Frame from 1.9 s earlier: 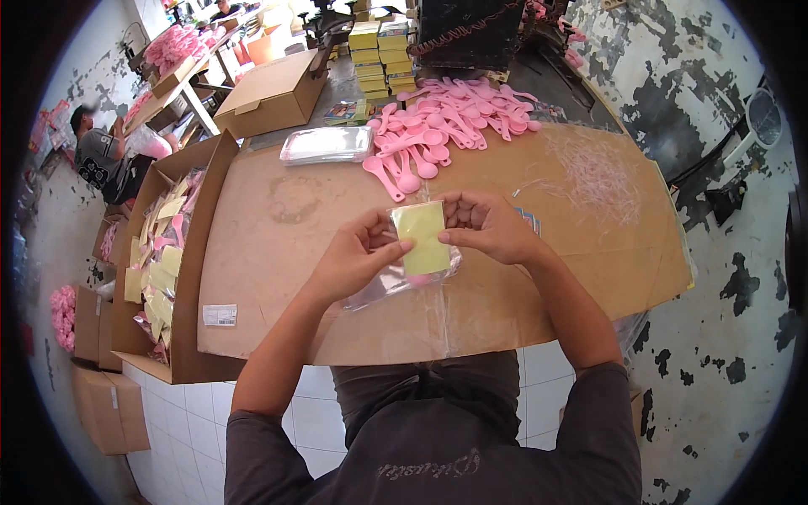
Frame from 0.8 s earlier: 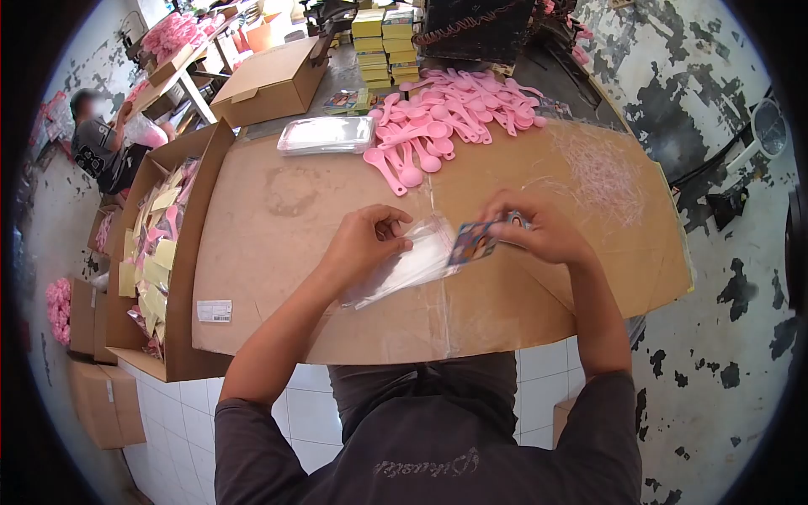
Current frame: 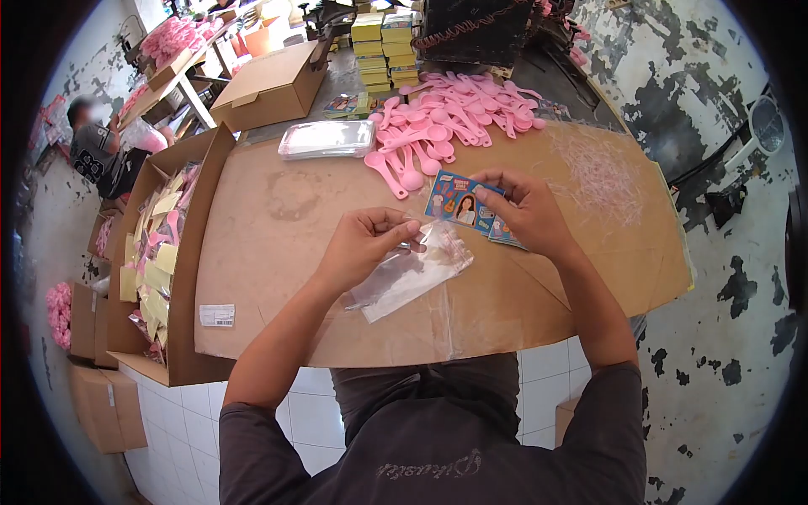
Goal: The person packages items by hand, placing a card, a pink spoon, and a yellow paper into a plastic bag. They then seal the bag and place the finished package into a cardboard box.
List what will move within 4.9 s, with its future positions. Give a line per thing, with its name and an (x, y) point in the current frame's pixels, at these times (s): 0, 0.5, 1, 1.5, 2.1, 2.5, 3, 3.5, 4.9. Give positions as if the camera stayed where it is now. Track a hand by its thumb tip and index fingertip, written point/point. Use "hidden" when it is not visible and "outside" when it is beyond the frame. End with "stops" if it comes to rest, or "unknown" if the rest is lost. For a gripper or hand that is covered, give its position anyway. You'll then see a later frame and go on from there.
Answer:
blue picture card with yellow back: (463, 202) (428, 233) (405, 250) (410, 254) (417, 265) (407, 272) (433, 245) (426, 277) (430, 261)
clear plastic bag: (401, 259) (407, 254) (397, 257) (404, 260) (413, 270) (407, 271) (433, 241) (425, 271) (430, 261)
pink plastic spoon: hidden hidden hidden (432, 178) (440, 202) (402, 280) (451, 231) hidden (437, 253)
left hand: (413, 223)/(420, 227) (423, 234)/(428, 233) (413, 221)/(416, 221) (419, 226)/(423, 226) (426, 235)/(431, 228) (420, 232)/(432, 227) (432, 258)/(437, 208) (425, 231)/(425, 200) (414, 222)/(419, 213)
right hand: (477, 196)/(468, 189) (444, 214)/(435, 200) (427, 150)/(416, 133) (443, 186)/(431, 173) (445, 195)/(450, 149) (443, 220)/(436, 208) (454, 215)/(453, 206) (442, 217)/(443, 204) (443, 229)/(436, 219)

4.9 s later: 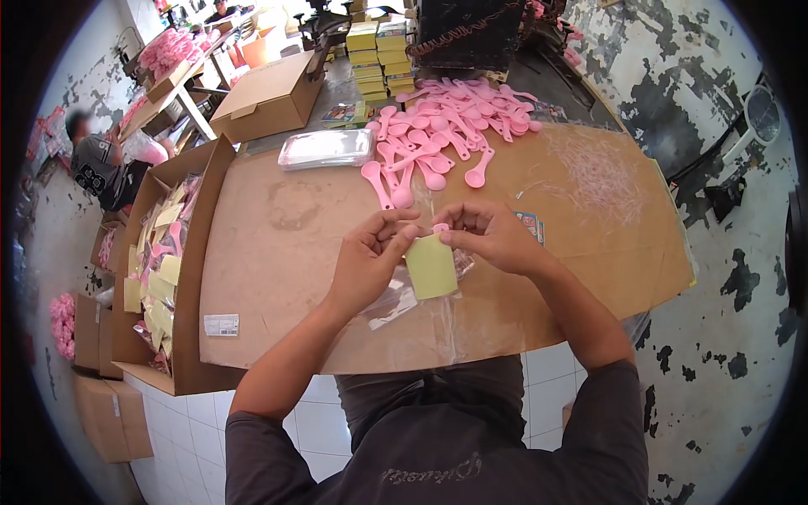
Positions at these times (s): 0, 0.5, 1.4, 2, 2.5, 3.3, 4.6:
blue picture card with yellow back: (525, 226) (525, 226) (525, 226) (525, 226) (513, 228) (454, 268) (469, 217)
clear plastic bag: hidden hidden hidden hidden (415, 276) (401, 267) (408, 270)
left hand: (413, 228)/(418, 220) (417, 233)/(422, 222) (420, 246)/(424, 233) (409, 276)/(410, 262) (393, 259)/(392, 238) (405, 240)/(403, 231) (428, 241)/(427, 240)
right hand: (442, 235)/(435, 225) (453, 232)/(446, 225) (461, 242)/(451, 233) (464, 255)/(449, 234) (523, 228)/(522, 210) (464, 266)/(458, 255) (479, 214)/(477, 193)

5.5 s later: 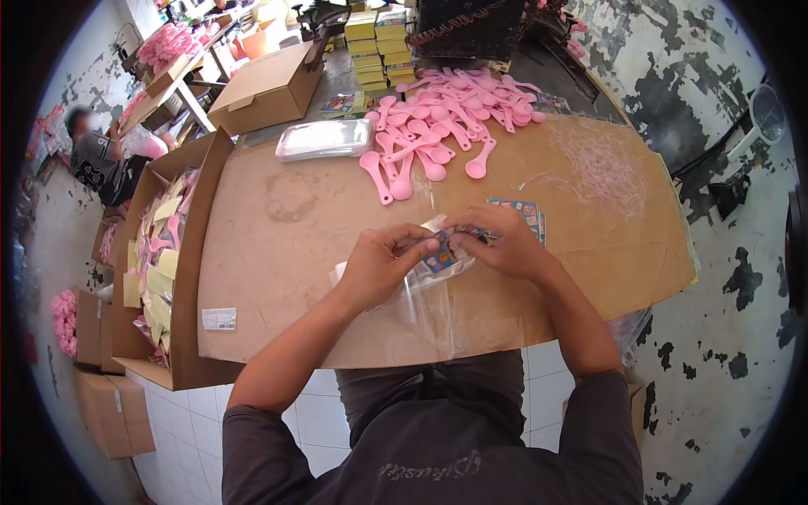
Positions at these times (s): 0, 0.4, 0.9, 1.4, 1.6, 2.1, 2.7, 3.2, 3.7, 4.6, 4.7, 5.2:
blue picture card with yellow back: (447, 249) (432, 241) (413, 263) (403, 253) (405, 251) (425, 271) (434, 276) (445, 282) (436, 296) (416, 275) (408, 269) (426, 258)
clear plastic bag: (425, 275) (415, 263) (411, 265) (402, 260) (399, 261) (424, 273) (439, 263) (446, 272) (436, 286) (416, 267) (409, 263) (426, 258)
pink plastic spoon: (480, 158) (480, 158) (480, 158) (468, 168) (467, 192) (426, 264) (452, 257) (460, 256) hidden hidden hidden (436, 256)
left hand: (432, 245)/(434, 240) (425, 236)/(431, 231) (423, 238)/(428, 227) (416, 225)/(419, 210) (418, 229)/(419, 212) (435, 251)/(444, 237) (415, 229)/(425, 199) (455, 250)/(459, 227) (447, 242)/(450, 222) (418, 227)/(422, 217) (409, 216)/(413, 213) (416, 226)/(425, 218)
right hand: (456, 241)/(444, 221) (453, 242)/(449, 220) (462, 220)/(451, 209) (480, 175)/(470, 160) (478, 197)/(468, 185) (435, 234)/(399, 214) (468, 225)/(463, 219) (454, 233)/(444, 213) (456, 219)/(458, 199) (615, 175)/(607, 174) (628, 177)/(619, 167) (461, 231)/(455, 209)

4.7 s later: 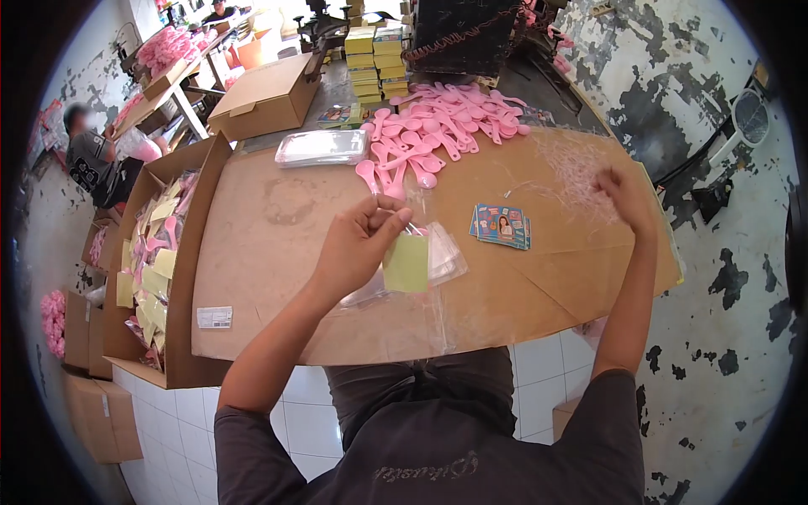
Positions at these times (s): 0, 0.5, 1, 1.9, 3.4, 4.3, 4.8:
blue picture card with yellow back: (405, 263) (420, 255) (424, 252) (421, 250) hidden hidden hidden
clear plastic bag: (405, 259) (420, 255) (424, 252) (421, 250) hidden hidden hidden
blue picture card with yellow back: (500, 225) hidden hidden hidden (493, 223) (467, 211) (455, 231)
clear plastic bag: hidden hidden hidden hidden (407, 250) (403, 281) (401, 278)
left hand: (405, 216)/(408, 215) (411, 226)/(419, 219) (404, 228)/(406, 220) (400, 224)/(403, 213) (416, 235)/(417, 235) (429, 246)/(430, 247) (426, 248)/(428, 246)
right hand: (608, 182)/(600, 173) (452, 230)/(447, 211) (439, 218)/(434, 217) (442, 232)/(432, 209) (501, 215)/(499, 208) (474, 208)/(469, 192) (462, 225)/(453, 213)

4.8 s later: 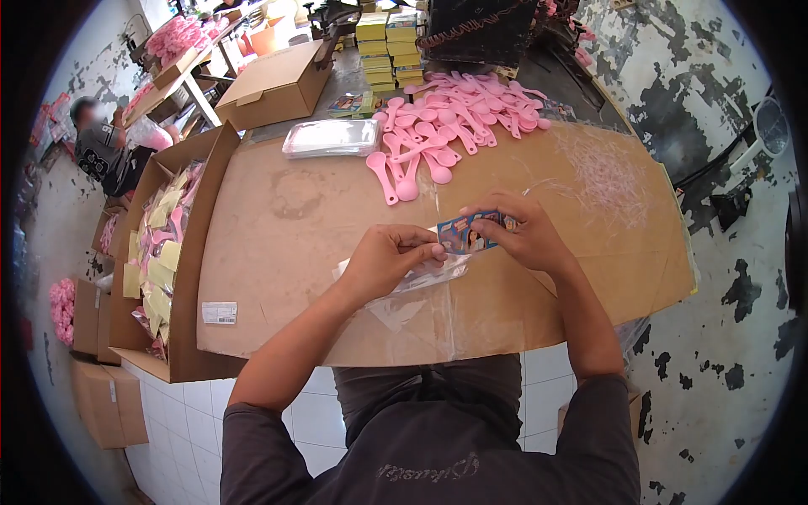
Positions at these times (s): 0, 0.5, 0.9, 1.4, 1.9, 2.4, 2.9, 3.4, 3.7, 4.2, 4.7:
blue picture card with yellow back: (470, 232) (465, 237) (449, 239) (419, 255) (421, 256) (430, 266) (421, 281) (455, 251) (454, 278) (442, 282) (433, 275)
clear plastic bag: (410, 280) (413, 279) (420, 276) (410, 266) (416, 265) (428, 270) (416, 279) (455, 246) (454, 269) (442, 275) (433, 270)
pink plastic spoon: hidden hidden hidden hidden (453, 173) (449, 216) (413, 283) (454, 230) (451, 242) (445, 259) (441, 273)
left hand: (438, 250)/(440, 247) (436, 250)/(438, 248) (437, 245)/(440, 241) (423, 226)/(429, 220) (426, 230)/(430, 220) (433, 234)/(441, 227) (432, 235)/(443, 223) (445, 244)/(454, 204) (445, 236)/(457, 219) (443, 247)/(443, 220) (427, 230)/(432, 210)
right hand: (477, 227)/(467, 213) (479, 230)/(467, 216) (467, 226)/(461, 208) (439, 188)/(424, 177) (447, 172)/(443, 147) (454, 203)/(457, 171) (459, 246)/(452, 242) (469, 212)/(464, 202) (461, 210)/(458, 192) (450, 219)/(449, 202) (619, 182)/(612, 171)

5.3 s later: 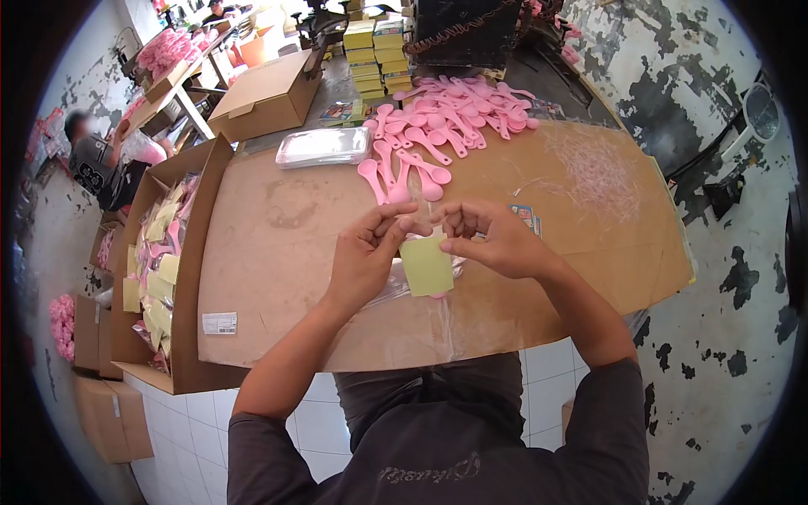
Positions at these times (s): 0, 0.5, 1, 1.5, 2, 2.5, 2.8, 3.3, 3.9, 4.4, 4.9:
blue picture card with yellow back: (427, 264) (438, 254) (439, 258) (435, 250) (204, 198) hidden hidden hidden hidden hidden hidden
clear plastic bag: (427, 261) (438, 254) (439, 258) (435, 252) (211, 197) hidden hidden hidden hidden hidden hidden
pink plastic spoon: (434, 263) (444, 256) (444, 260) (441, 256) (224, 190) hidden hidden hidden hidden hidden hidden
blue picture card with yellow back: (511, 224) (511, 224) (511, 224) (511, 224) (511, 224) (510, 216) (471, 254) (454, 271) (466, 212) (456, 237) (428, 242)
left hand: (407, 221)/(414, 206) (416, 229)/(422, 216) (413, 236)/(424, 226) (411, 230)/(417, 216) (206, 241)/(222, 210) (420, 252)/(416, 234) (420, 248)/(413, 235) (396, 229)/(398, 222) (415, 233)/(417, 235) (422, 240)/(427, 236) (424, 248)/(425, 220)
right hand: (445, 247)/(435, 227) (452, 222)/(444, 215) (462, 226)/(452, 223) (454, 251)/(440, 219) (519, 211)/(518, 193) (522, 211)/(523, 199) (485, 246)/(476, 237) (467, 264)/(453, 252) (479, 212)/(472, 187) (460, 233)/(452, 200) (448, 228)/(443, 217)

